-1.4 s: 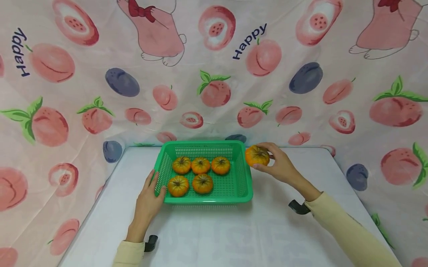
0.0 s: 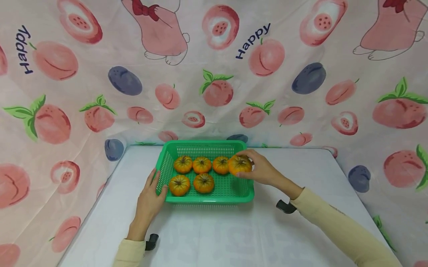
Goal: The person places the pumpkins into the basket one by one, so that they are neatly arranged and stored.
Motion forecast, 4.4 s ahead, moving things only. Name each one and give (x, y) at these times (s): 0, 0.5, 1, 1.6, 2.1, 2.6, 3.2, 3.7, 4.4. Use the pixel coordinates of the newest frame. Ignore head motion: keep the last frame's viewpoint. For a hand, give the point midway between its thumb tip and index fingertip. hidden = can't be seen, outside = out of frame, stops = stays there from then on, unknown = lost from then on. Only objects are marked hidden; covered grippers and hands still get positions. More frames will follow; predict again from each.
small orange pumpkin: (240, 165) (233, 169) (227, 172) (223, 175) (221, 175) (221, 177) (225, 181) (226, 184) (228, 185)
right hand: (237, 164) (230, 168) (224, 171) (219, 173) (216, 170) (217, 173) (221, 178) stops

